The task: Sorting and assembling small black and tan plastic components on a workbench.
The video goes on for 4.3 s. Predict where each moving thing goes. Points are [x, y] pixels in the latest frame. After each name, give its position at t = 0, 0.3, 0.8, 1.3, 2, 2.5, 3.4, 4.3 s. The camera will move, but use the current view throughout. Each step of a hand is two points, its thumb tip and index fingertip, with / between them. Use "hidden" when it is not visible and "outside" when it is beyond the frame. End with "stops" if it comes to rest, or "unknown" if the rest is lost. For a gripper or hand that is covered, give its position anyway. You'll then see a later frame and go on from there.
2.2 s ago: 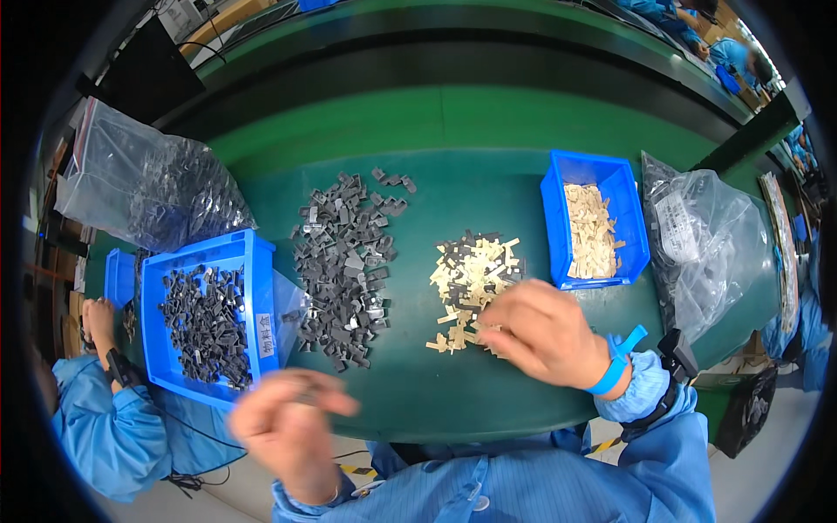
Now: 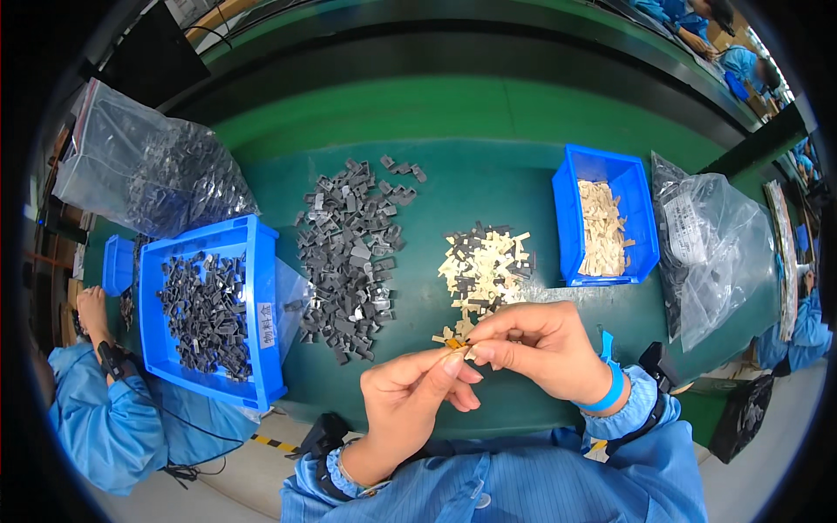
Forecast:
black adhesive film piece: [455, 344] [460, 347] [462, 348] [416, 345] [455, 366] [467, 376] hidden hidden
tan backing paper strip: [469, 353] [467, 355] [462, 359] [564, 253] [622, 204] hidden hidden hidden
left hand: [450, 357]/[468, 356] [463, 366]/[470, 350] [454, 364]/[454, 343] [410, 355]/[419, 345] [449, 387]/[464, 384] [456, 394]/[478, 397] [358, 281]/[355, 273] [446, 358]/[444, 303]
right hand: [486, 345]/[474, 335] [479, 356]/[473, 344] [467, 358]/[457, 350] [582, 269]/[580, 261] [636, 212]/[640, 211] [490, 374]/[492, 366] outside [467, 380]/[464, 329]

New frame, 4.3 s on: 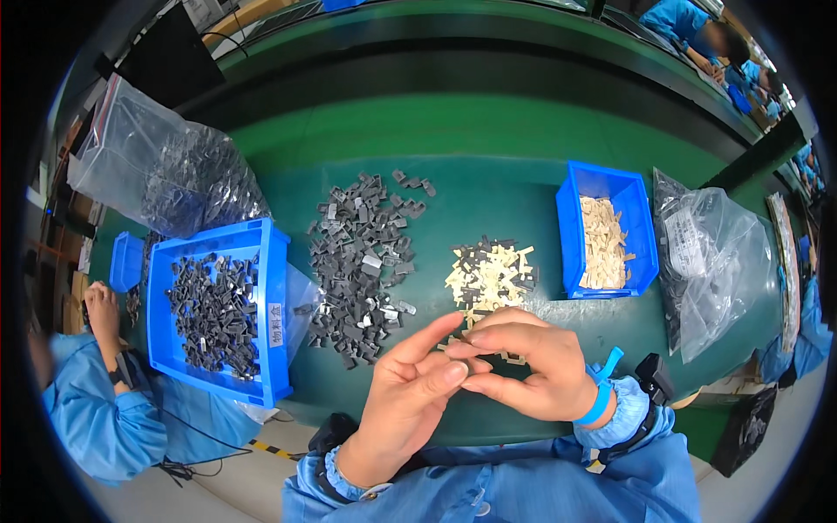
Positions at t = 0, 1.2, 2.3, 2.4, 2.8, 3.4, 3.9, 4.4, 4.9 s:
small black plastic housing: hidden [466, 355] [471, 359] [472, 357] [469, 363] [482, 376] [469, 374] hidden hidden
left hand: [451, 364]/[451, 312] [462, 371]/[460, 342] [470, 374]/[466, 346] [470, 373]/[468, 346] [466, 380]/[464, 356] [482, 381]/[481, 343] [447, 392]/[465, 370] [201, 351]/[178, 317] [364, 363]/[355, 331]
right hand: [471, 386]/[470, 336] [490, 352]/[489, 344] [481, 358]/[484, 350] [481, 358]/[486, 349] [480, 360]/[483, 348] [485, 362]/[484, 365] [469, 387]/[483, 369] [493, 323]/[485, 312] [490, 317]/[482, 310]

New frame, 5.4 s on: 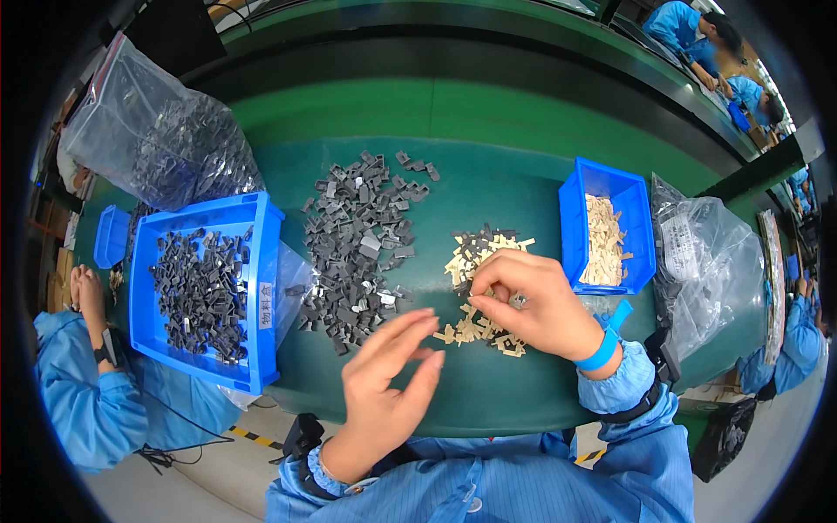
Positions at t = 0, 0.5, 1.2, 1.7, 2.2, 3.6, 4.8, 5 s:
black adhesive film piece: hidden hidden [469, 337] [465, 326] [475, 343] [455, 364] hidden hidden
tan backing paper strip: hidden hidden hidden [475, 332] [476, 353] [634, 235] hidden hidden
left hand: [438, 355]/[435, 317] [476, 344]/[478, 325] [468, 352]/[476, 338] [451, 344]/[465, 336] [466, 354]/[467, 331] [445, 378]/[460, 379] [421, 265]/[419, 254] [418, 265]/[415, 258]
right hand: [480, 307]/[483, 296] [489, 330]/[496, 321] [485, 348]/[484, 333] [495, 326]/[486, 322] [485, 348]/[483, 341] [649, 240]/[653, 236] [523, 301]/[528, 300] [519, 305]/[526, 305]

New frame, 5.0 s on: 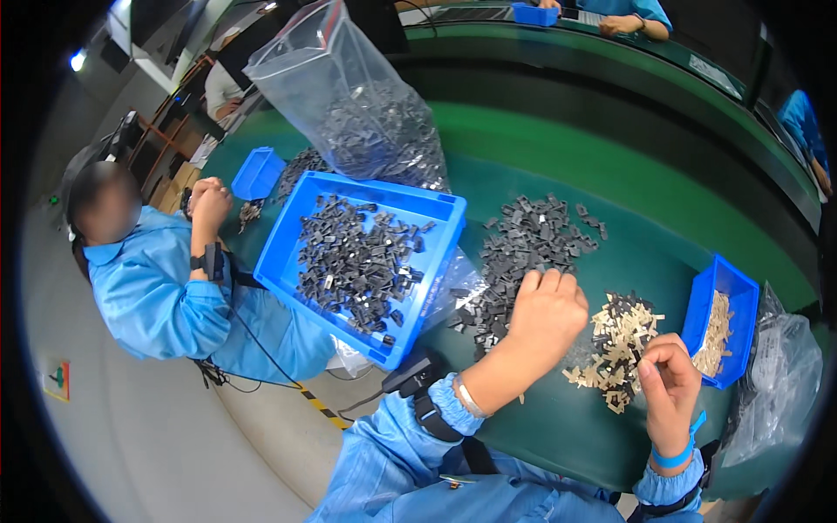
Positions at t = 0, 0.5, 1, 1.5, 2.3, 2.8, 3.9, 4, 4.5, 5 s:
black adhesive film piece: hidden [649, 357] [626, 374] [614, 371] [614, 372] [614, 378] hidden hidden hidden hidden
small black plastic housing: hidden [599, 366] [594, 382] [598, 383] [601, 386] [600, 389] [598, 395] [602, 392] [598, 415] hidden
left hand: [568, 306]/[567, 299] [592, 370]/[609, 349] [585, 389]/[602, 368] [596, 394]/[608, 369] [597, 399]/[610, 372] [595, 401]/[605, 376] [595, 406]/[614, 369] [591, 399]/[610, 372] [573, 410]/[594, 401] [399, 302]/[398, 265]
right hand: [641, 365]/[645, 367] [644, 374]/[650, 364] [627, 387]/[630, 383] [618, 384]/[620, 381] [612, 387]/[620, 384] [607, 388]/[620, 381] [607, 392]/[606, 397] [617, 385]/[609, 390] [596, 415]/[617, 404] [590, 388]/[590, 374]

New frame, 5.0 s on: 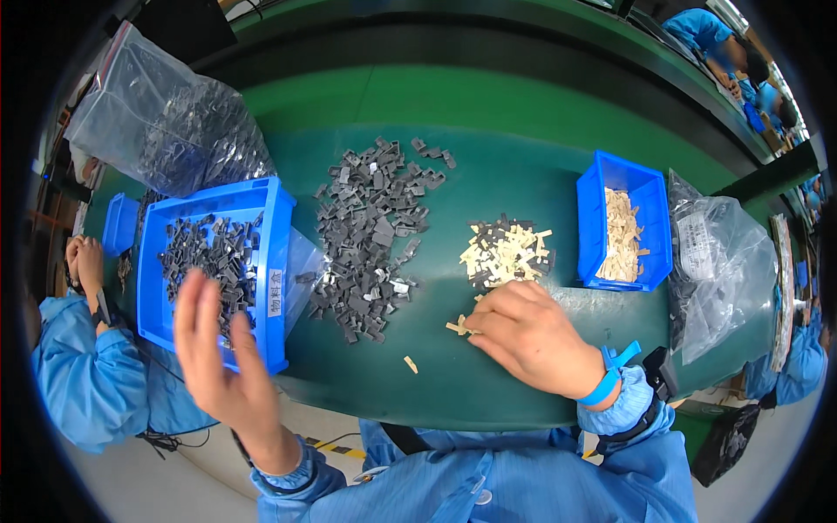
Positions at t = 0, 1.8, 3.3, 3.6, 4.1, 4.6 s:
tan backing paper strip: [411, 365] [408, 341] [690, 197] hidden hidden hidden
left hand: [236, 318]/[215, 281] [406, 343]/[403, 329] [658, 197]/[659, 190] [632, 197]/[646, 180] [403, 311]/[408, 284] [444, 348]/[442, 320]
right hand: [486, 337]/[479, 322] [479, 309]/[475, 295] [485, 310]/[479, 262] [490, 302]/[479, 266] [477, 311]/[473, 299] [488, 314]/[490, 307]

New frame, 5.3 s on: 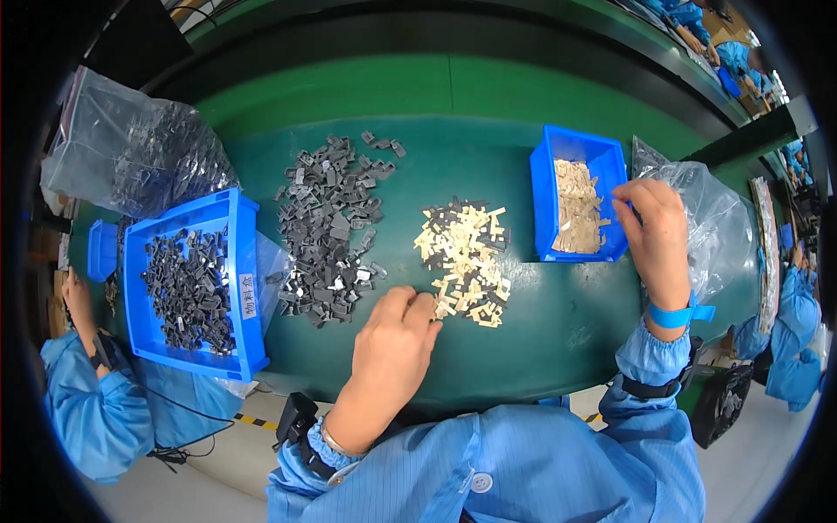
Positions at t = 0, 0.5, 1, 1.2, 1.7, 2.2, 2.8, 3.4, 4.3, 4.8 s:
black adhesive film piece: hidden hidden [426, 310] [432, 315] [439, 298] [439, 314] [444, 320] [435, 307] [439, 307] [405, 312]
tan backing paper strip: hidden hidden hidden hidden hidden hidden hidden [441, 319] [440, 319] [595, 199]
left hand: [432, 327]/[430, 299] [422, 309]/[421, 300] [417, 306]/[415, 301] [418, 311]/[417, 302] [431, 315]/[439, 297] [435, 324]/[439, 316] [438, 331]/[443, 323] [431, 326]/[434, 309] [433, 322]/[435, 301] [402, 329]/[395, 310]
right hand: [623, 205]/[624, 198] [479, 320]/[472, 307] [438, 312]/[438, 304] [442, 313]/[443, 308] [454, 302]/[453, 295] [451, 317]/[449, 302] [456, 311]/[455, 301] [455, 313]/[444, 303] [451, 314]/[438, 307] [608, 205]/[611, 201]

